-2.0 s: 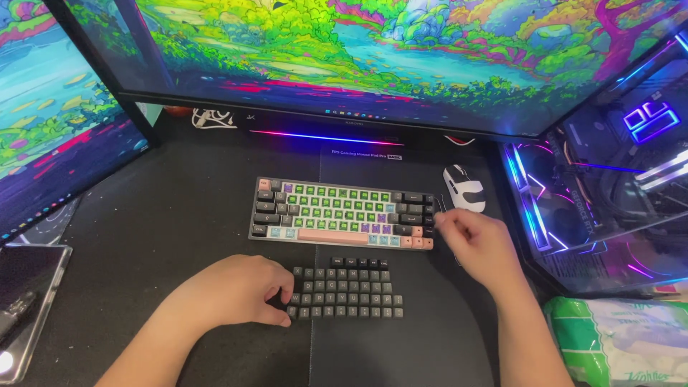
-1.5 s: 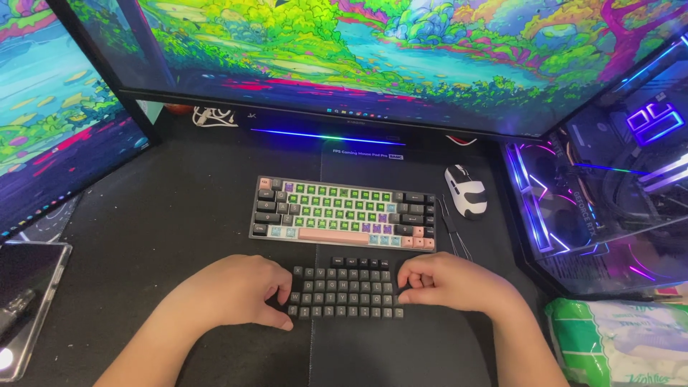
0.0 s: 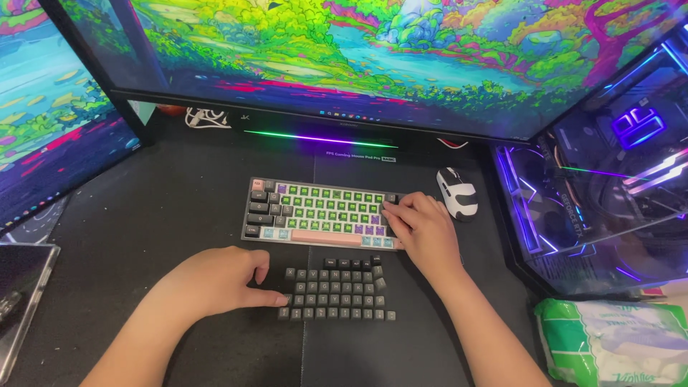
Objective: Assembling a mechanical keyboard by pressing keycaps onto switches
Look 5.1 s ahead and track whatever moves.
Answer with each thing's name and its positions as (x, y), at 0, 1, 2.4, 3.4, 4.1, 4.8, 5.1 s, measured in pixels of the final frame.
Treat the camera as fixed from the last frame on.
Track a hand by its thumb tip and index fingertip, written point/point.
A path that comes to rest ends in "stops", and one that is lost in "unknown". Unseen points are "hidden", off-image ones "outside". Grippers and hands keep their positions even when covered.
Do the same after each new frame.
gray keycap: (284, 313) (284, 313) (275, 202) (282, 189) stops
black keycap: (376, 260) (376, 260) (376, 260) (376, 260) (376, 260) (381, 265) (390, 270)
left hand: (283, 303)/(253, 288) (269, 270)/(269, 270) (269, 218)/(275, 208) (283, 200)/(276, 202) (268, 280)/(270, 284) (266, 278)/(260, 280) (267, 275)/(259, 279)
right hand: (389, 217)/(385, 207) (432, 261)/(446, 273) (425, 264)/(441, 274) (427, 264)/(440, 269) (429, 267)/(438, 265) (400, 274)/(384, 262) (395, 280)/(392, 268)

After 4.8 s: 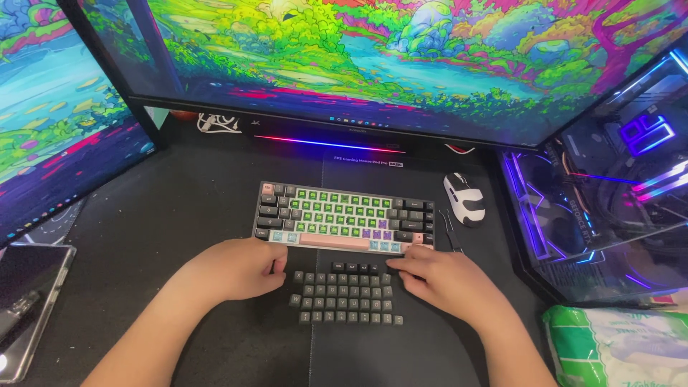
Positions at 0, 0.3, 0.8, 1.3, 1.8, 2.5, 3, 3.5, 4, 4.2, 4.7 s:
black keycap: (389, 268) (397, 273) (396, 248) stops
gray keycap: (298, 277) (298, 277) (298, 277) (298, 277) (298, 277) (298, 277) (299, 271) (298, 224) stops
gray keycap: (387, 291) (387, 291) (387, 291) (387, 291) (387, 291) (387, 291) (387, 291) (387, 291) (387, 291) (387, 291) (409, 284)
left hand: (276, 279)/(269, 282) (276, 277)/(269, 280) (278, 274)/(273, 279) (281, 270)/(272, 277) (282, 269)/(271, 276) (279, 275)/(276, 277) (294, 277)/(296, 271) (294, 233)/(295, 233) (288, 242)/(294, 238) (290, 241)/(297, 232) (286, 219)/(292, 187)
right hand: (408, 277)/(392, 266) (403, 283)/(399, 271) (407, 254)/(399, 248) (405, 253)/(397, 251) (404, 259)/(397, 256) (393, 278)/(387, 273) (419, 248)/(409, 247) (414, 249)/(407, 249) (408, 267)/(408, 272) (395, 284)/(418, 292) (406, 294)/(418, 294)

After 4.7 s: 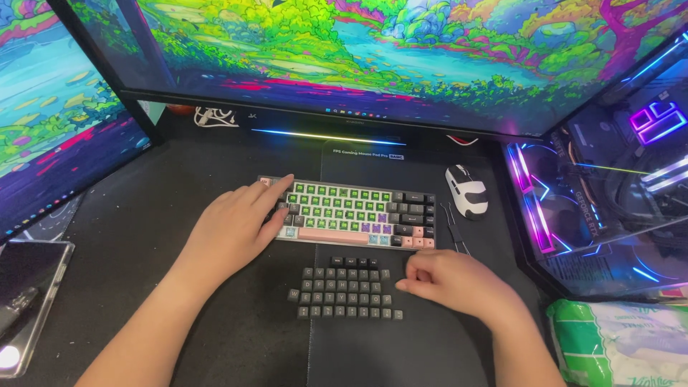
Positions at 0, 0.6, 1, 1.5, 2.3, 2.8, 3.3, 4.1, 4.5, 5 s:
gray keycap: (409, 278) (420, 272) (413, 267) (382, 218) stops
gray keycap: (294, 295) (294, 295) (294, 295) (294, 295) (294, 295) (294, 295) (293, 294) (292, 197) stops
left hand: (284, 213)/(289, 181) (277, 208)/(281, 195) (276, 210)/(278, 195) (276, 210)/(280, 194) (281, 236)/(292, 227) (276, 253)/(283, 252) (287, 311)/(285, 287) (284, 203)/(292, 195) (280, 210)/(290, 204) (281, 215)/(284, 212)
right hand: (407, 288)/(419, 288) (426, 281)/(422, 270) (417, 275)/(410, 265) (380, 221)/(381, 213) (383, 223)/(380, 210) (397, 241)/(384, 209) (446, 221)/(436, 217) (442, 223)/(432, 217) (440, 227)/(428, 220) (431, 231)/(418, 222)

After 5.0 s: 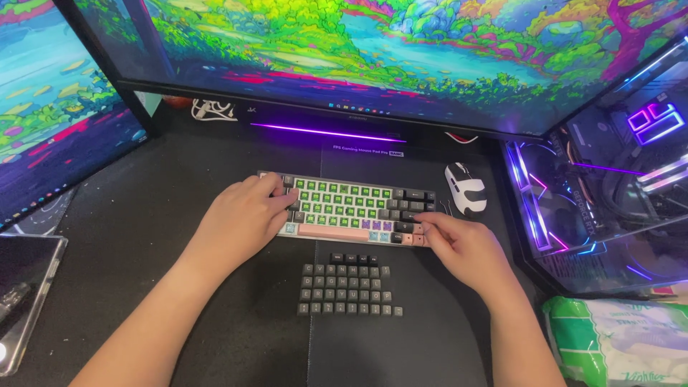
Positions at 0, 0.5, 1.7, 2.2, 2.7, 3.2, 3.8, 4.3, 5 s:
gray keycap: (385, 271) (387, 271) (389, 224) stops
black keycap: (373, 260) (373, 260) (373, 260) (373, 260) (373, 260) (376, 256) (384, 242) stops
left hand: (280, 212)/(283, 209) (284, 231)/(288, 230) (277, 259)/(270, 271) stops
right hand: (430, 228)/(418, 220) (401, 275)/(391, 263) (396, 232)/(393, 225) (394, 237)/(391, 234) (381, 252)/(374, 246) (381, 258)/(372, 253) (394, 248)/(387, 237) (395, 245)/(389, 240) (393, 249)/(390, 242)

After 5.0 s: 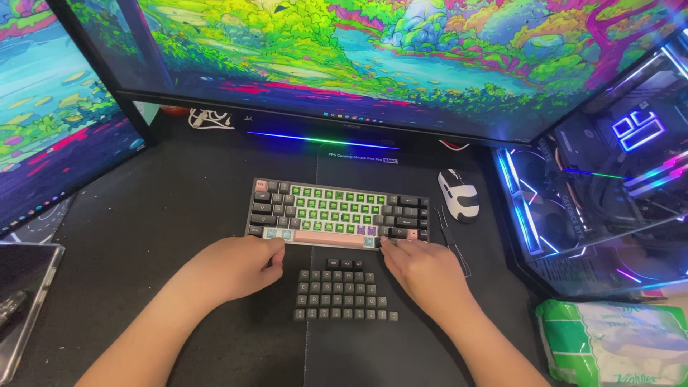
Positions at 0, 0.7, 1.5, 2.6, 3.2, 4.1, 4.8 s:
gray keycap: (392, 316) (396, 313) (398, 206) (383, 197) stops
gray keycap: (382, 301) (382, 301) (382, 301) (382, 301) (382, 301) (383, 217) (378, 207)
right hand: (389, 254)/(386, 247) (395, 328)/(408, 306) (401, 217)/(399, 204) (383, 211)/(381, 200) (391, 303)/(396, 293) (386, 224)/(384, 210) (382, 216)/(377, 207)

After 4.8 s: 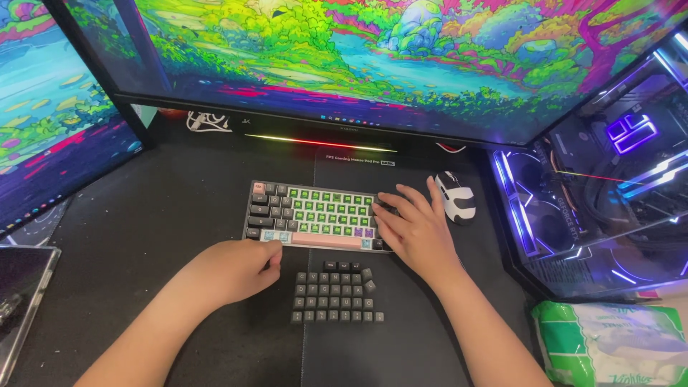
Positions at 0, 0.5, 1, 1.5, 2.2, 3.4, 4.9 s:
gray keycap: (367, 273) (367, 273) (367, 273) (372, 268) (369, 233) stops
gray keycap: (370, 286) (370, 286) (370, 286) (370, 286) (370, 286) (369, 287) (365, 218)
right hand: (378, 219)/(373, 210) (374, 228)/(370, 211) (375, 274)/(366, 267) (377, 272)/(370, 265) (371, 237)/(368, 230) (376, 295)/(374, 283) (370, 227)/(366, 220)

